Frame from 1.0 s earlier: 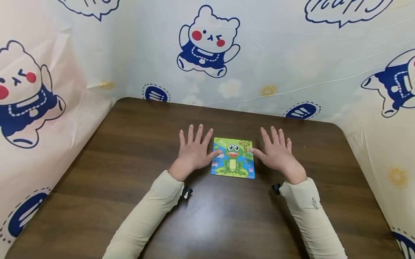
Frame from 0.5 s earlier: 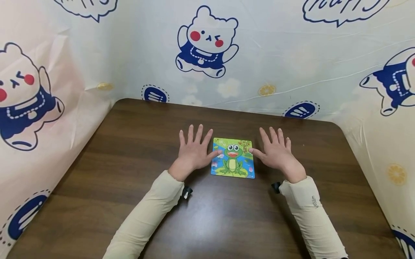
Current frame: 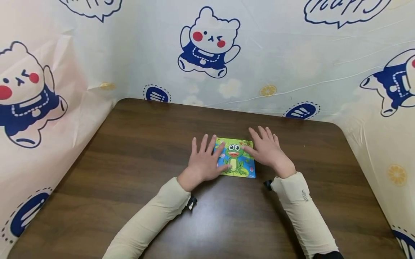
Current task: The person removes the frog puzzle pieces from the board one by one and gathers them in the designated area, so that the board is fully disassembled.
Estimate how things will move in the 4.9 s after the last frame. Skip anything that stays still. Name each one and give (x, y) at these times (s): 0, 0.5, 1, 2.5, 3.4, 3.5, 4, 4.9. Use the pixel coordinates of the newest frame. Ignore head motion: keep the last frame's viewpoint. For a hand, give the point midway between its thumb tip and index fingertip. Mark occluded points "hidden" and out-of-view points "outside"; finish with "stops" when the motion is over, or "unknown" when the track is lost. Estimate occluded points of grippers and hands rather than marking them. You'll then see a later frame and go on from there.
green and blue corner puzzle piece: (223, 143) (223, 143) (223, 143) (221, 144) (221, 144) (221, 144) (221, 143) (242, 132)
right hand: (241, 137) (228, 137) (220, 136) (217, 139) (218, 137) (219, 137) (218, 139) (237, 126)

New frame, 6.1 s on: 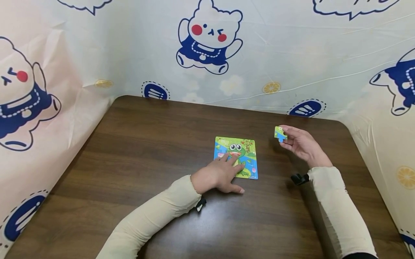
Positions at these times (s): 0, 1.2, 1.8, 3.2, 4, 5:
green and blue corner puzzle piece: (280, 134) (274, 143) (272, 146) stops
right hand: (276, 128) (268, 138) (268, 139) (283, 122) (251, 118) (236, 115)

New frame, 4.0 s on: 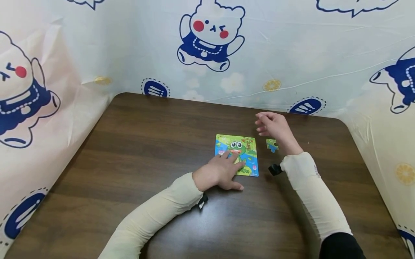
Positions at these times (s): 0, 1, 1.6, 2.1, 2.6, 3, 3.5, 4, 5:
right hand: (252, 115) (237, 113) (234, 128) (232, 134) (228, 135) stops

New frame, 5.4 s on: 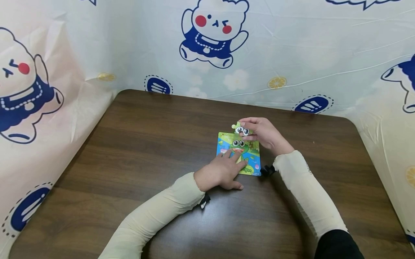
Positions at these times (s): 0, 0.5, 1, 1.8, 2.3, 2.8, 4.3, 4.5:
frog eyes puzzle piece: (241, 129) (250, 121) (273, 123) (303, 131) (303, 133) (299, 139) (293, 147) (293, 147)
right hand: (234, 123) (244, 113) (267, 116) (299, 125) (301, 126) (297, 132) (304, 140) (306, 137)

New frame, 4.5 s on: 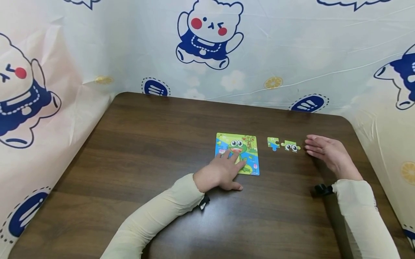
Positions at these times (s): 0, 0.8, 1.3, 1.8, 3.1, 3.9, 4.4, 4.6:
right hand: (302, 136) (284, 129) (260, 125) (254, 127) (244, 136) stops

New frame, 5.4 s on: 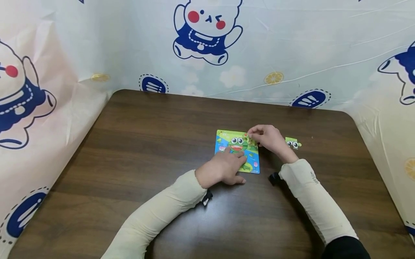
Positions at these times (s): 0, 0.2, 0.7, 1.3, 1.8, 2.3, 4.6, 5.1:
green tree corner puzzle piece: (250, 140) (250, 139) (251, 137) (265, 126) (282, 122) (308, 128) (325, 134) (321, 140)
right hand: (243, 134) (243, 134) (246, 128) (260, 117) (278, 114) (304, 120) (323, 126) (317, 132)

